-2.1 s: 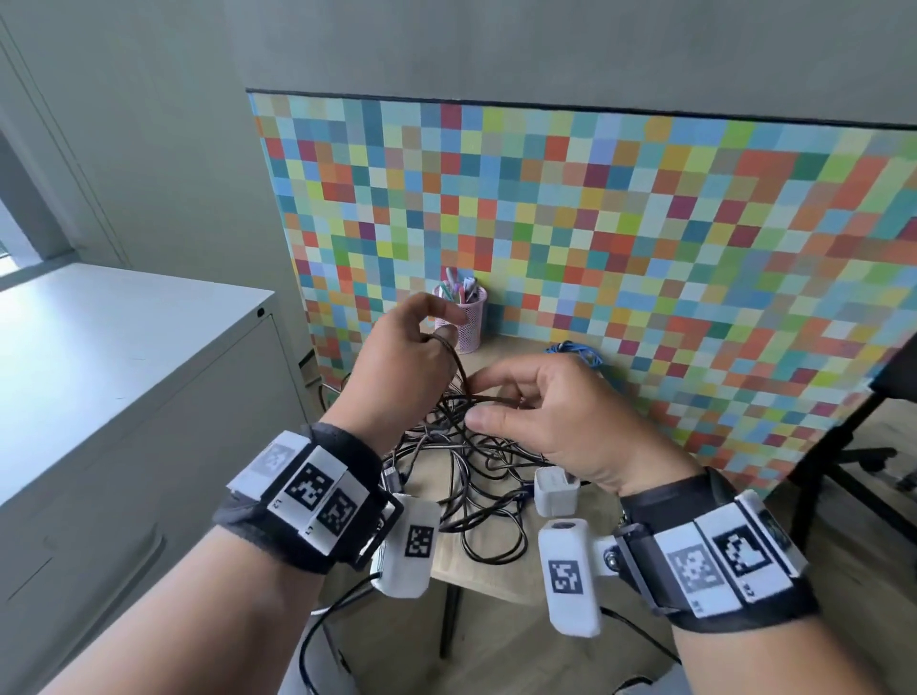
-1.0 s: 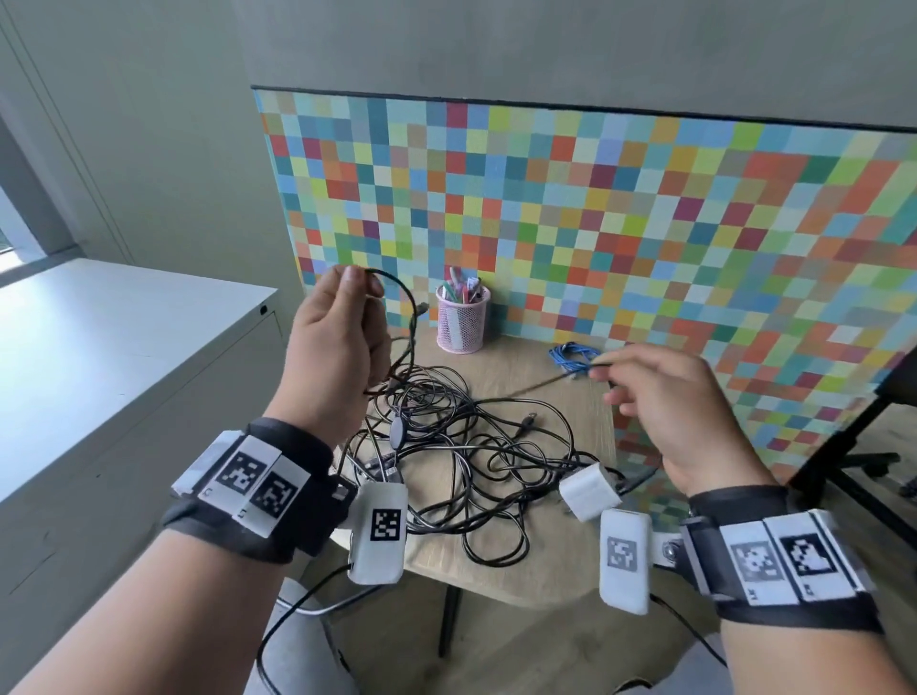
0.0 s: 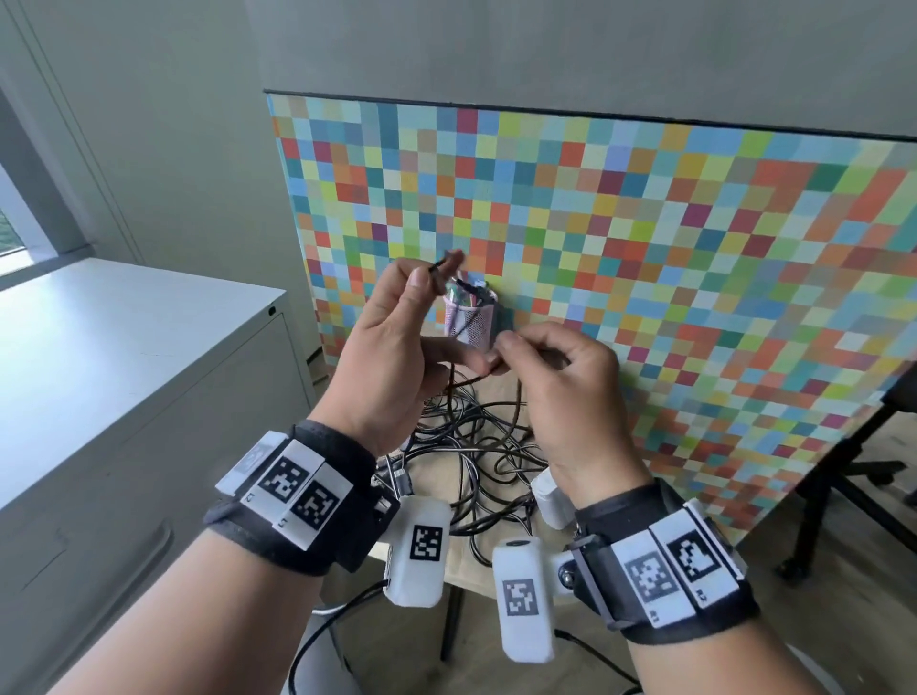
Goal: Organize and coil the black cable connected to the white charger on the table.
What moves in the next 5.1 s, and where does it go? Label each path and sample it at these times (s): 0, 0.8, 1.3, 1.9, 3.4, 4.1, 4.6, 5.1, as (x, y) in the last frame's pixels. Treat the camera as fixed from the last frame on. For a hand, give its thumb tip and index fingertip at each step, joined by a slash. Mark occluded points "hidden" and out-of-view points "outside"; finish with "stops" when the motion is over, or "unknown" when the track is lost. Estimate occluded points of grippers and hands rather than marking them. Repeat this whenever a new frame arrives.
white charger: (552, 499) (577, 486) (583, 489) (582, 502) (607, 496) (578, 506) (551, 515) (513, 503)
thin black charger cable: (473, 315) (507, 387) (469, 350) (479, 332) (491, 317) (503, 374) (534, 321) (523, 324)
left hand: (423, 268)/(438, 294) (430, 324)/(409, 343) (429, 315)/(406, 335) (453, 334)/(416, 352) (355, 275)/(396, 239) (368, 318)/(366, 278) (479, 326)/(472, 284) (556, 432)/(566, 399)
right hand: (505, 333)/(496, 354) (568, 342)/(542, 329) (467, 361)/(478, 381) (491, 351)/(483, 342) (595, 351)/(578, 322) (590, 339)/(591, 328) (601, 308)/(566, 252) (576, 260)/(578, 218)

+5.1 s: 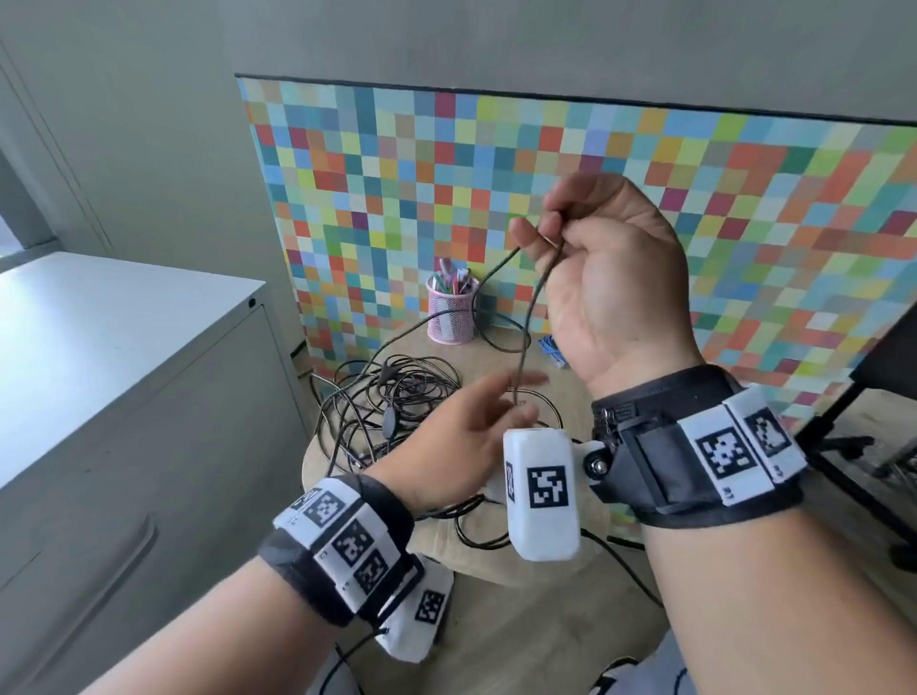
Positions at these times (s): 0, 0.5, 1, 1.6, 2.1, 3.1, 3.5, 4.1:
white charger: (496, 484) (367, 357) (381, 379) (399, 433) (426, 440) (455, 451) (402, 506) hidden
thin black charger cable: (502, 308) (447, 306) (494, 299) (470, 313) (469, 353) (453, 386) (503, 391) (488, 389)
left hand: (536, 413)/(546, 381) (318, 241)/(342, 281) (378, 274)/(414, 286) (394, 329)/(419, 345) (400, 299)/(446, 305) (443, 321)/(485, 336) (497, 390)/(494, 436) (481, 341)/(484, 375)
right hand: (552, 243)/(552, 200) (547, 386)/(570, 411) (622, 413)/(588, 351) (526, 346)/(509, 345) (506, 403)/(488, 397) (478, 416)/(483, 437) (513, 401)/(511, 407) (478, 429)/(470, 437)

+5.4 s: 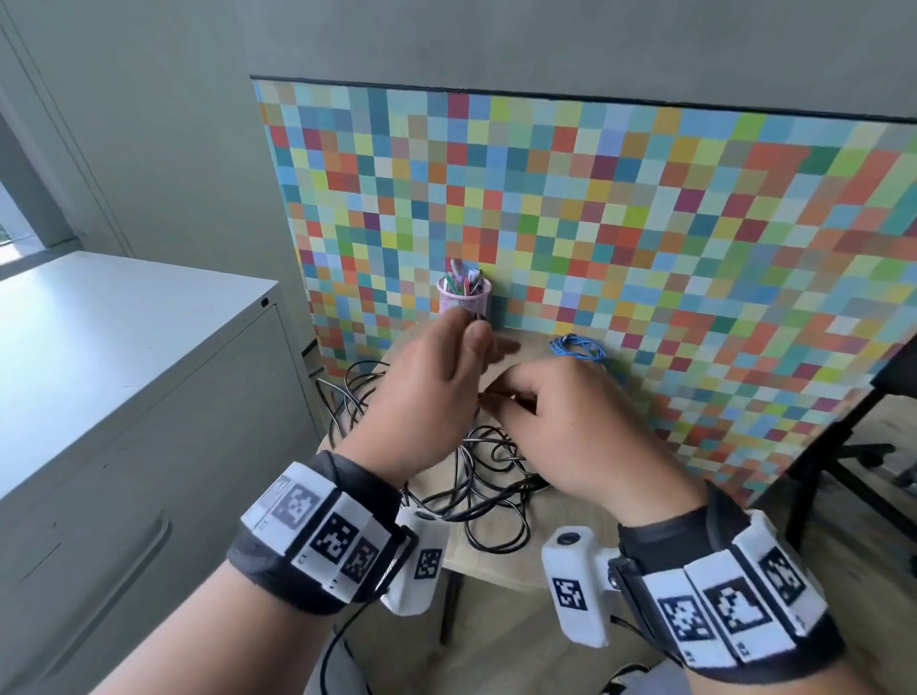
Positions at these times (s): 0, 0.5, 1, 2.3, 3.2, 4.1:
white charger: hidden (453, 488) (480, 472) (485, 474) (457, 454) (460, 436)
thin black charger cable: (483, 390) (507, 408) (527, 406) (522, 392) (508, 386) (514, 352)
left hand: (479, 324)/(485, 361) (506, 382)/(488, 432) (503, 370)/(521, 395) (506, 359)/(518, 387) (493, 354)/(500, 371) (481, 321)/(495, 349)
right hand: (483, 393)/(484, 404) (532, 381)/(520, 380) (547, 359)/(528, 359) (518, 389)/(544, 365) (559, 390)/(532, 383) (557, 352)/(545, 332)

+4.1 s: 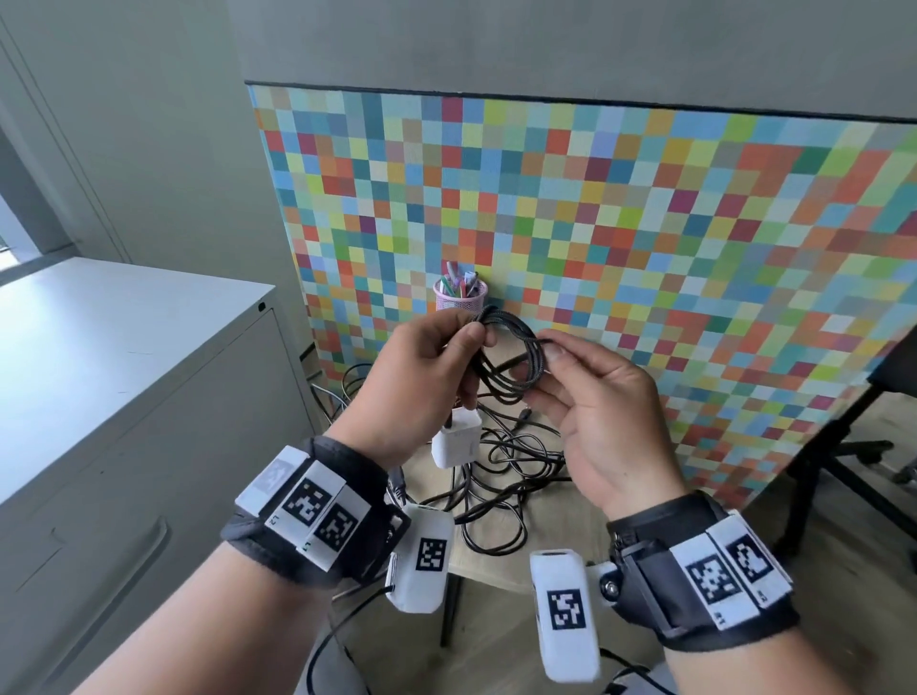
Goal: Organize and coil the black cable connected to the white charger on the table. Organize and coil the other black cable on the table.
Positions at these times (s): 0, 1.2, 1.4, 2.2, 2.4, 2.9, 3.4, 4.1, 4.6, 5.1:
white charger: (456, 438) (462, 453) (450, 437) (484, 438) (490, 425) (554, 370) (558, 343) (526, 326) (523, 335) (523, 335)
thin black charger cable: (509, 354) (516, 360) (506, 363) (517, 351) (517, 336) (497, 381) (522, 392) (518, 358) stops
tangle of black cables: (487, 466) (487, 466) (487, 466) (487, 466) (487, 466) (487, 466) (487, 466) (487, 466) (487, 466) (508, 426)
left hand: (475, 323)/(490, 351) (494, 352)/(494, 363) (484, 339)/(496, 337) (498, 333)/(506, 320) (492, 312)/(497, 306) (488, 348)/(502, 340) (511, 338)/(525, 342) (484, 437)/(473, 394) (478, 435)/(478, 395) (436, 391)/(456, 403)
right hand: (551, 353)/(539, 334) (540, 360)/(557, 329) (527, 368)/(514, 337) (512, 384)/(517, 351) (467, 431)/(512, 353) (553, 382)/(550, 366) (526, 372)/(552, 326) (523, 348)/(529, 335) (525, 353)/(529, 346) (558, 368)/(559, 373)

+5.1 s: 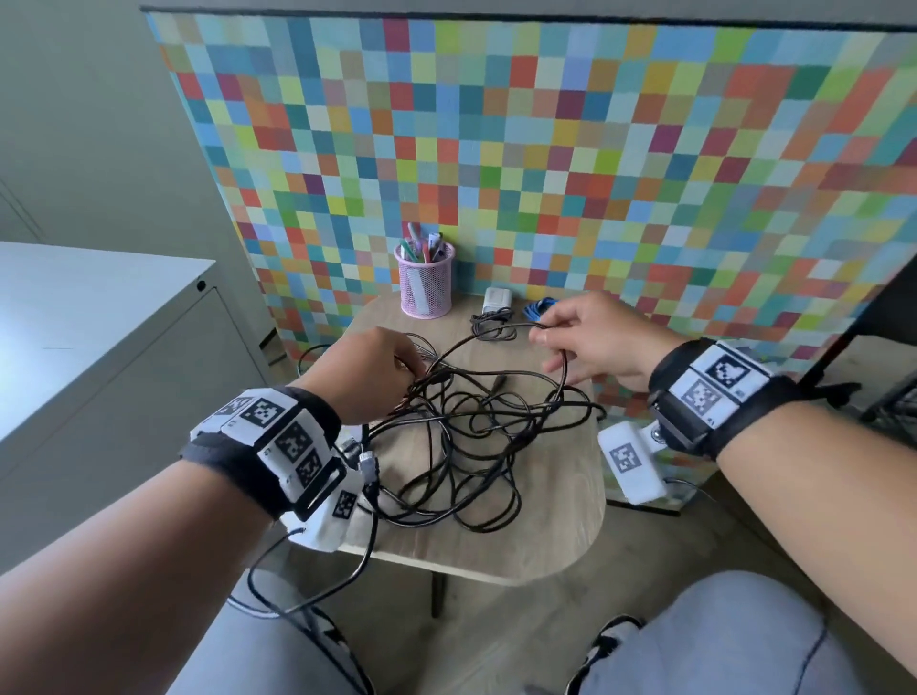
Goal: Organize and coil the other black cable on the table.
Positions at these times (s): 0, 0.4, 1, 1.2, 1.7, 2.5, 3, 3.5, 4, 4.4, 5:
thick black cable: (494, 332) (512, 342) (485, 352) (486, 340) (484, 331) (499, 386) (478, 207) (481, 196) (482, 323) (502, 227) (445, 115)
tangle of black cables: (461, 430) (479, 441) (471, 448) (467, 445) (445, 437) (417, 485) stops
left hand: (399, 370)/(423, 382) (455, 433)/(447, 335) (427, 376)/(409, 381) (421, 334)/(412, 353) (425, 316)/(415, 332) (414, 326)/(432, 337) (414, 336)/(392, 358) (451, 430)/(422, 379) (397, 353)/(399, 354) (431, 336)/(438, 328) (393, 288)/(380, 271)
right hand: (534, 336)/(535, 341) (525, 352)/(527, 364) (540, 338)/(529, 346) (545, 343)/(538, 343) (455, 505)/(426, 502) (485, 357)/(483, 356) (580, 246)/(570, 265) (598, 229)/(592, 247) (522, 371)/(515, 389) (542, 322)/(535, 343) (588, 179)/(576, 205)

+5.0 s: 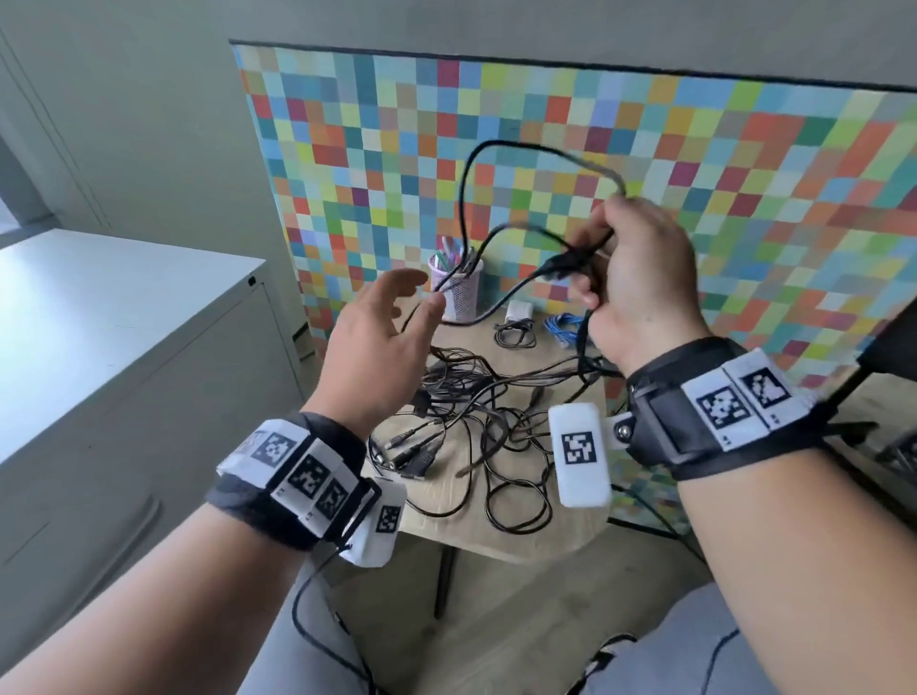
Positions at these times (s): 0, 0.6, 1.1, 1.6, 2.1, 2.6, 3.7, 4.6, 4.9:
thick black cable: (494, 146) (508, 174) (534, 88) (523, 417) (503, 415) (506, 390) (549, 304) (613, 208) (673, 145)
left hand: (439, 287)/(426, 274) (448, 360)/(454, 370) (422, 260)/(437, 301) (434, 327)/(449, 329) (375, 416)/(425, 397) (388, 386)/(420, 366) (436, 400)/(456, 355) (489, 262)/(502, 184) (506, 329)/(509, 352)
right hand: (612, 205)/(600, 226) (616, 240)/(605, 252) (693, 163)/(668, 161) (511, 410)/(496, 396) (478, 386)/(482, 393) (487, 359)/(480, 361) (585, 265)/(554, 264) (521, 235)/(502, 260) (589, 128)/(556, 140)

